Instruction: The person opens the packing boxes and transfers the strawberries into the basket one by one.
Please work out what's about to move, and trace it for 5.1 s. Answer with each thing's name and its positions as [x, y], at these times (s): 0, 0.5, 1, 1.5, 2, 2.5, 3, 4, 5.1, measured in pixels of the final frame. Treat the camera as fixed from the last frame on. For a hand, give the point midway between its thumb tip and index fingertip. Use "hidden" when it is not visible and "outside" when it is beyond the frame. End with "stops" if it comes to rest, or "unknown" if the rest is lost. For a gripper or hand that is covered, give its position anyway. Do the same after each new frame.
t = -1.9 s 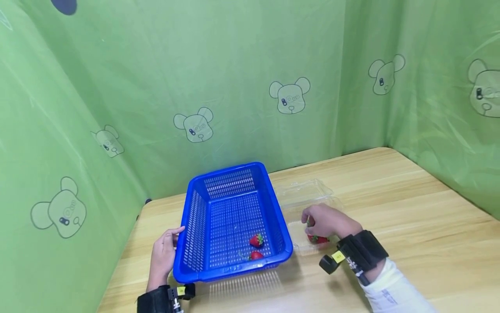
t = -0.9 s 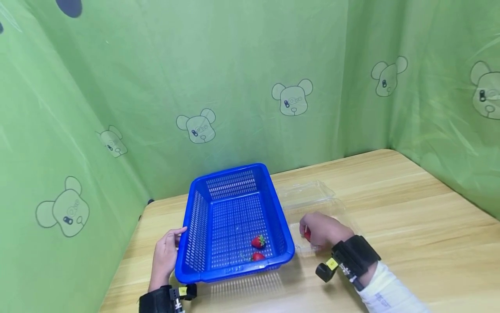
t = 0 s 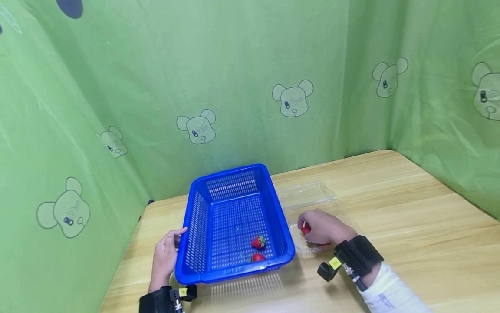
red strawberry: [305, 229] [305, 227] [305, 226] [305, 222] [305, 220] [305, 219] [303, 219] [300, 217] [292, 221]
right hand: [315, 232] [314, 231] [313, 228] [312, 224] [310, 222] [310, 221] [308, 220] [305, 218] [300, 219]

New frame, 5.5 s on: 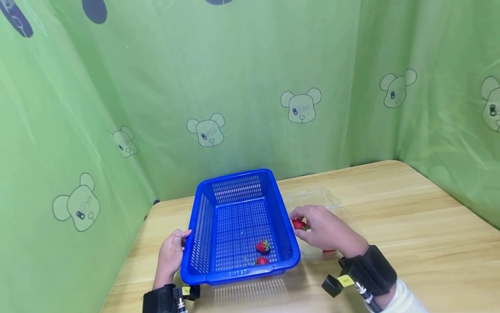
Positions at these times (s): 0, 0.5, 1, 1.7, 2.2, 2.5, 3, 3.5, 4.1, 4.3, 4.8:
red strawberry: [298, 224] [296, 227] [293, 227] [287, 228] [284, 230] [284, 229] [276, 259] stops
right hand: [303, 225] [299, 228] [294, 230] [289, 232] [286, 232] [286, 232] [287, 231] [291, 225] [302, 217] [304, 215] [311, 214]

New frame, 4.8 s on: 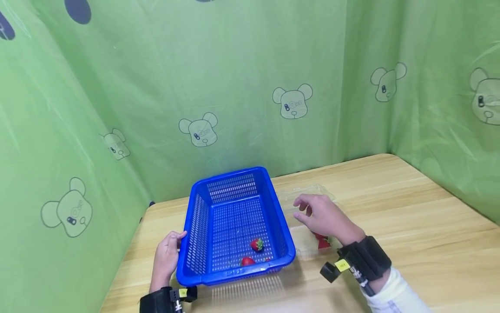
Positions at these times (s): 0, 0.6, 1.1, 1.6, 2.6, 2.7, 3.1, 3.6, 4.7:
red strawberry with leafy top: [320, 227] [320, 227] [320, 227] [315, 226] [313, 225] [314, 225] [312, 222] [313, 220] [310, 217]
right hand: [306, 210] [321, 210] [323, 217] [321, 223] [322, 225] [322, 225] [320, 224] [318, 223] [315, 219]

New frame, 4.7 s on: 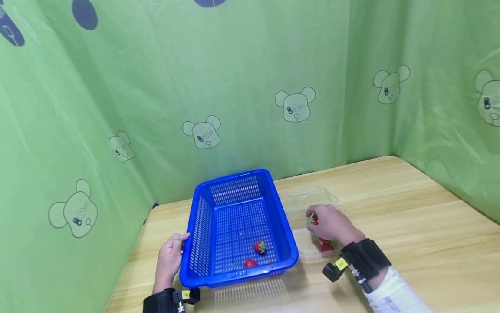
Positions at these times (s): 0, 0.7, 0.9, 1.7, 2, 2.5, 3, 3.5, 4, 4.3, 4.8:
red strawberry with leafy top: [312, 220] [311, 219] [311, 218] [310, 217] [309, 217] [308, 215] [306, 214] [303, 213] [300, 214] [298, 215] [295, 216]
right hand: [318, 222] [317, 220] [316, 219] [315, 217] [313, 217] [312, 216] [311, 214] [309, 214] [305, 214] [303, 215] [300, 217]

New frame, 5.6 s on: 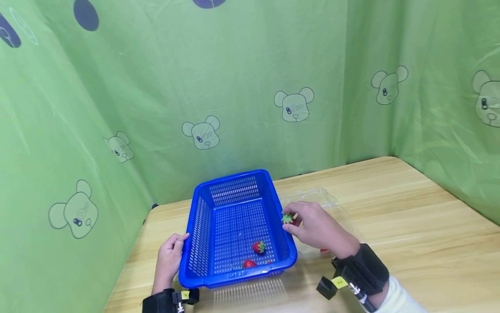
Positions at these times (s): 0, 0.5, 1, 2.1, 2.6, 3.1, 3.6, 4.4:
red strawberry with leafy top: [289, 220] [285, 222] [283, 224] [280, 230] [280, 228] [258, 260] stops
right hand: [295, 220] [290, 223] [288, 225] [284, 229] [286, 227] [296, 218] [310, 219] [331, 230]

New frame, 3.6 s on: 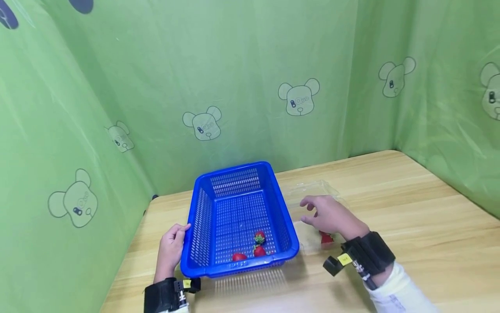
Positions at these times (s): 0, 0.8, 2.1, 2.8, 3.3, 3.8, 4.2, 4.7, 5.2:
red strawberry: hidden hidden [315, 221] [314, 215] [311, 214] [310, 213] [308, 213] [306, 211] [302, 211]
right hand: [312, 213] [332, 223] [325, 222] [321, 217] [319, 214] [317, 212] [316, 211] [314, 211] [310, 211]

